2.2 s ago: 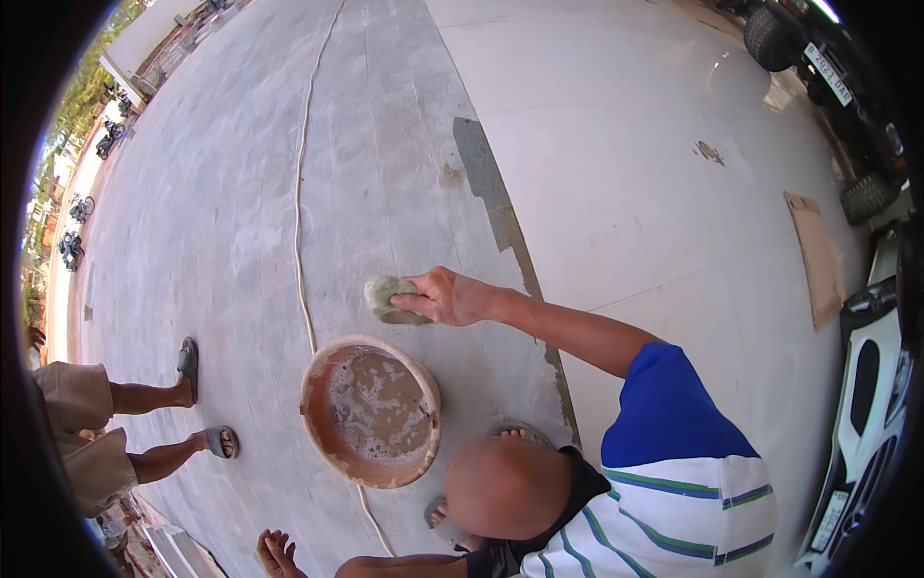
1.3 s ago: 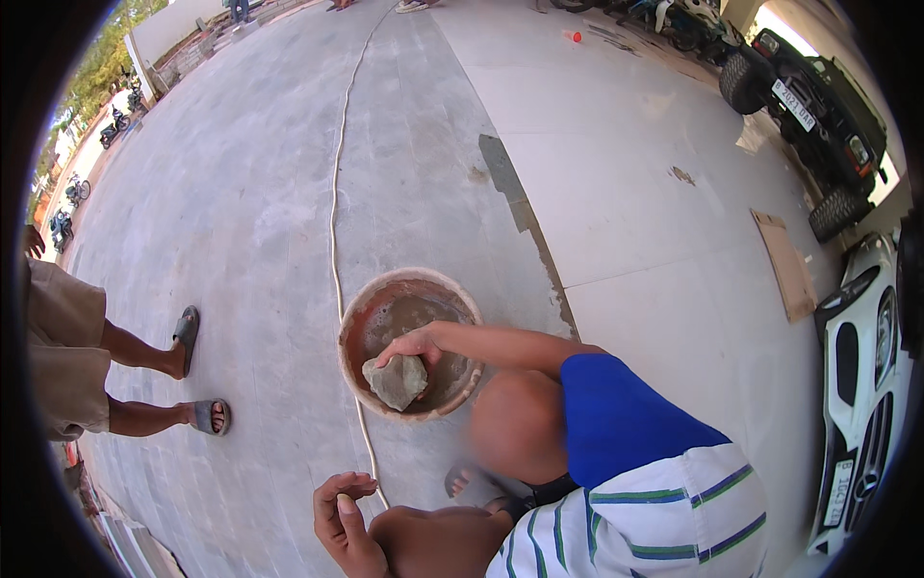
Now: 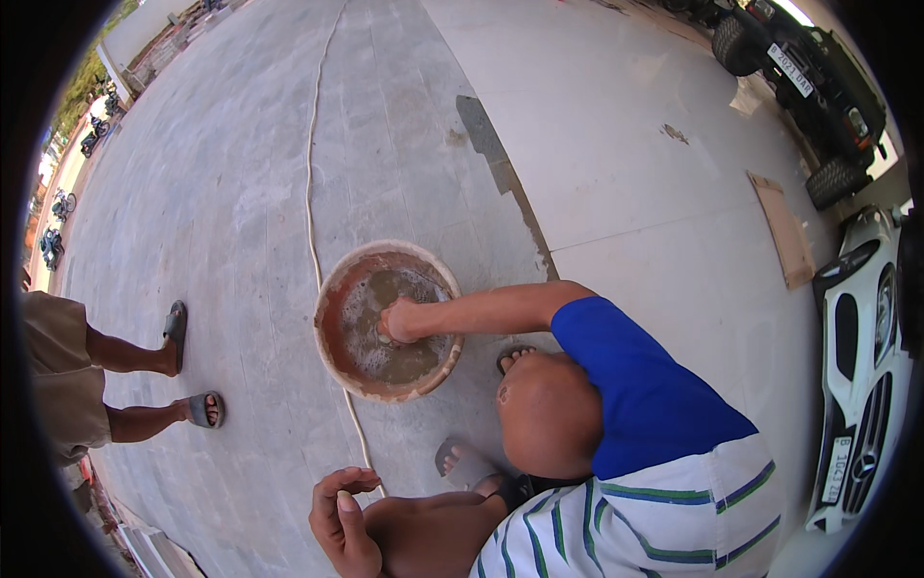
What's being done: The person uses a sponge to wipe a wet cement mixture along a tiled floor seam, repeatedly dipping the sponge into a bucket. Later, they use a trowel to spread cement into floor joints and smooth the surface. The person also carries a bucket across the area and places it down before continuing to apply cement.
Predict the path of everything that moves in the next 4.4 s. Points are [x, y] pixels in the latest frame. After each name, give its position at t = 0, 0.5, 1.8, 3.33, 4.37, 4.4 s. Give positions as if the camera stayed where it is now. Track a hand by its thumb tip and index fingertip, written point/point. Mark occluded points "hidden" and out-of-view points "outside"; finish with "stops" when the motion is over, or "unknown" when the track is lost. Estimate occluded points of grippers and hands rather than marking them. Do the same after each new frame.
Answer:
pale green sponge: [385, 327] [363, 336] [499, 167] hidden [509, 187] [510, 187]
left hand: [338, 494]/[355, 478] [343, 482]/[358, 467] [313, 306]/[319, 309] [269, 402]/[280, 384] [269, 432]/[272, 421] [266, 439]/[270, 423]
right hand: [392, 346]/[392, 332] [357, 348]/[352, 323] [491, 181]/[493, 161] unknown

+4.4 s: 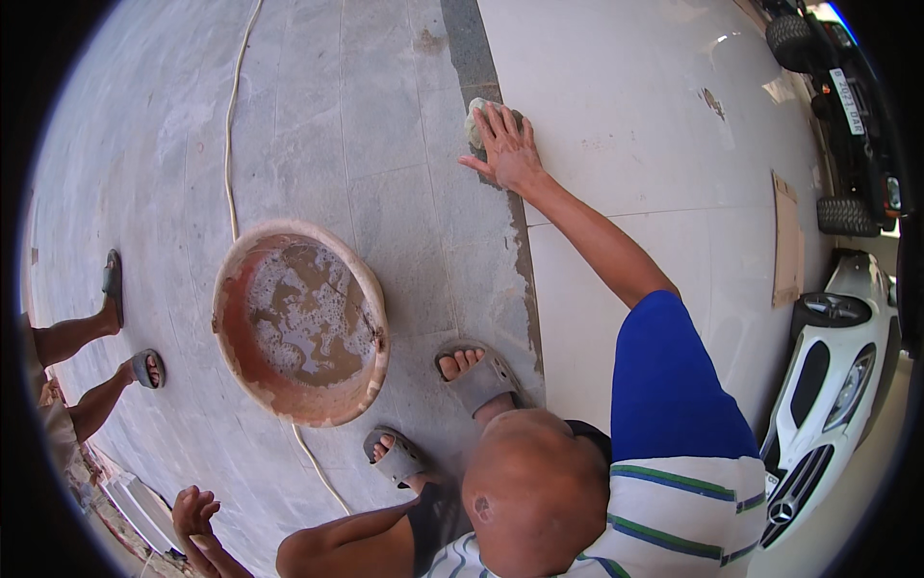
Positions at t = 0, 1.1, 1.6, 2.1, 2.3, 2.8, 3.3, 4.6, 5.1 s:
pale green sponge: [487, 123] [496, 158] [498, 189] [500, 254] [445, 267] [326, 322] [299, 342] [244, 322] [247, 336]
left hand: [189, 539]/[186, 496] [205, 526]/[210, 480] [214, 553]/[212, 508] outside/[240, 537] outside/[280, 566] outside/[226, 570] outside/[198, 545] outside outside
right hand: [464, 150]/[483, 108] [487, 180]/[498, 157] [488, 211]/[500, 188] [490, 270]/[503, 246] [462, 261]/[463, 268] [312, 328]/[314, 318] [263, 341]/[284, 331] [241, 341]/[263, 313] [245, 359]/[259, 321]

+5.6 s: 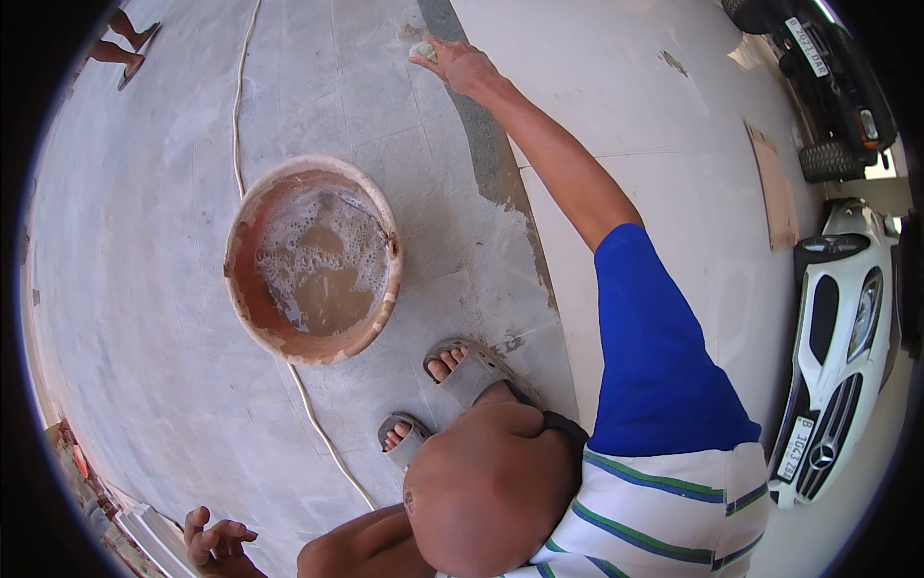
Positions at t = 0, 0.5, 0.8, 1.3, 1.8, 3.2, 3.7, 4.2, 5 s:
pale green sponge: [424, 53] [468, 102] [483, 133] [494, 176] [506, 238] [472, 126] [502, 193] [516, 233] [346, 263]
left hand: [197, 574]/[202, 524] [229, 436]/[258, 418] [219, 413]/[253, 391] [228, 437]/[257, 411] [221, 494]/[245, 452] [226, 544]/[244, 505] [213, 531]/[238, 471] outside/[242, 526] outside
right hand: [409, 56]/[429, 33] [450, 117]/[460, 90] [465, 150]/[474, 121] [478, 193]/[488, 163] [492, 251]/[499, 221] [473, 144]/[475, 120] [503, 214]/[502, 186] [520, 257]/[517, 229] [332, 254]/[316, 223]

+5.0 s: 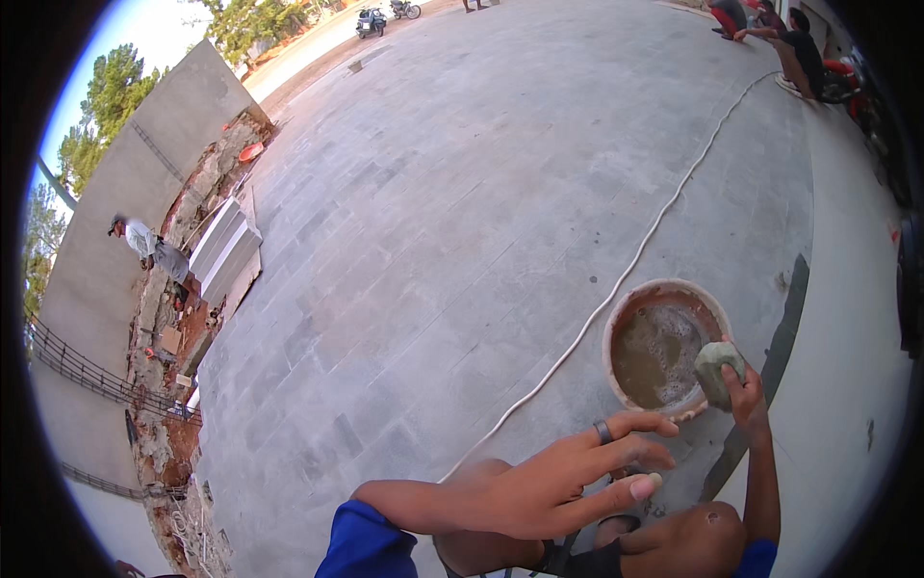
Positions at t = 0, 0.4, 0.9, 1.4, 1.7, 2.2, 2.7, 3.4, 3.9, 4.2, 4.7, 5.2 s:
pale green sponge: [719, 373] [651, 351] [675, 333] [665, 311] [655, 338] [659, 311] [679, 322] [746, 409] [727, 448] [708, 474] [729, 443] [741, 414]
left hand: [648, 482]/[670, 470] [668, 509]/[691, 486] [657, 510]/[683, 492] unknown
right hand: [728, 363]/[724, 340] [637, 352]/[648, 337] [682, 315]/[666, 319] [650, 311]/[672, 312] [648, 351]/[657, 332] [651, 306]/[659, 315] [669, 334]/[679, 314] [745, 413]/[757, 395] [719, 453]/[733, 439] [697, 481]/[713, 467] [730, 438]/[745, 424] [733, 416]/[755, 402]

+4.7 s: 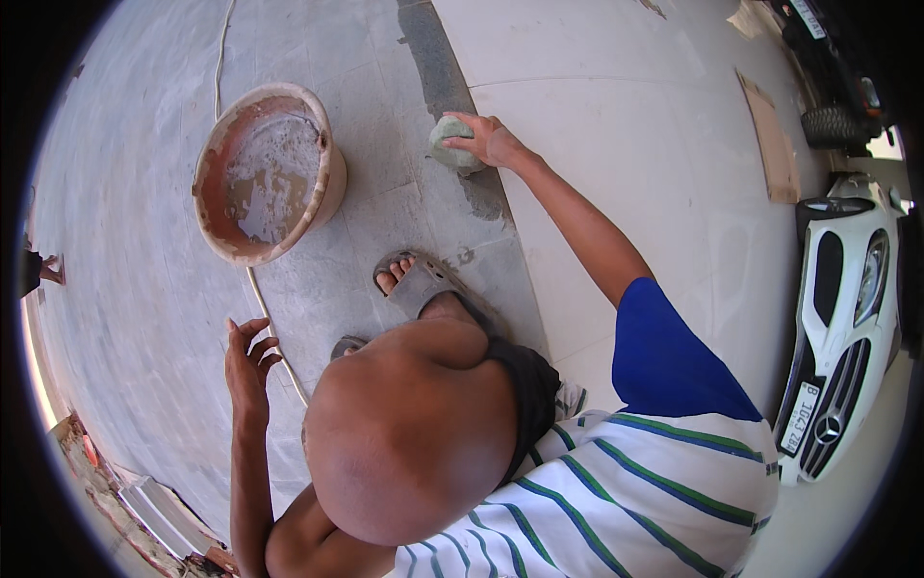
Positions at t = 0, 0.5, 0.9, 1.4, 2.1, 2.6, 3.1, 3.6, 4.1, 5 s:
pale green sponge: [455, 144] [440, 114] [448, 103] [479, 173] [499, 248] [239, 156] [236, 188] [189, 174] [198, 176] [442, 93]
left hand: [230, 323]/[260, 325] [243, 322]/[271, 326] [249, 320]/[279, 324] [228, 327]/[266, 326] [221, 343]/[261, 335] [209, 330]/[240, 322] [208, 313]/[235, 310] [202, 323]/[229, 318] [205, 323]/[232, 319] [220, 322]/[249, 323]
right hand: [444, 142]/[452, 115] [435, 124]/[439, 92] [446, 115]/[444, 94] [475, 191]/[475, 166] [498, 263]/[509, 256] [245, 186]/[254, 151] [221, 194]/[233, 186] [183, 188]/[199, 173] [197, 196]/[218, 169] [444, 93]/[449, 72]

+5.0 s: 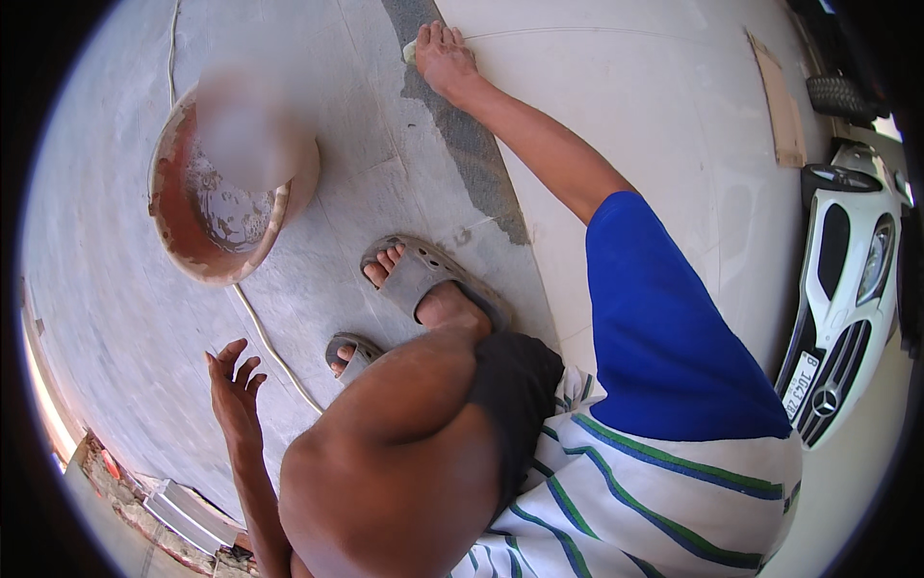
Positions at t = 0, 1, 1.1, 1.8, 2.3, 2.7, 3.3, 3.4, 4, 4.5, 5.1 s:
pale green sponge: [420, 51] [457, 141] [459, 142] [524, 208] [311, 150] [224, 197] [187, 219] [171, 215] [160, 206] outside outside
left hand: [205, 355]/[235, 345] [183, 368]/[214, 350] [183, 367]/[214, 349] [190, 357]/[222, 340] [227, 334]/[268, 326] [209, 342]/[244, 332] [205, 304]/[243, 305] [209, 304]/[246, 313] [261, 300]/[284, 334] [210, 360]/[240, 384] [168, 338]/[197, 362]
right hand: [424, 50]/[428, 26] [448, 150]/[454, 121] [449, 153]/[456, 124] [520, 188]/[515, 189] [273, 131]/[286, 91] [193, 207]/[207, 185] [179, 232]/[198, 209] [171, 233]/[187, 210] [172, 216]/[179, 201] [254, 14]/outside [402, 4]/outside

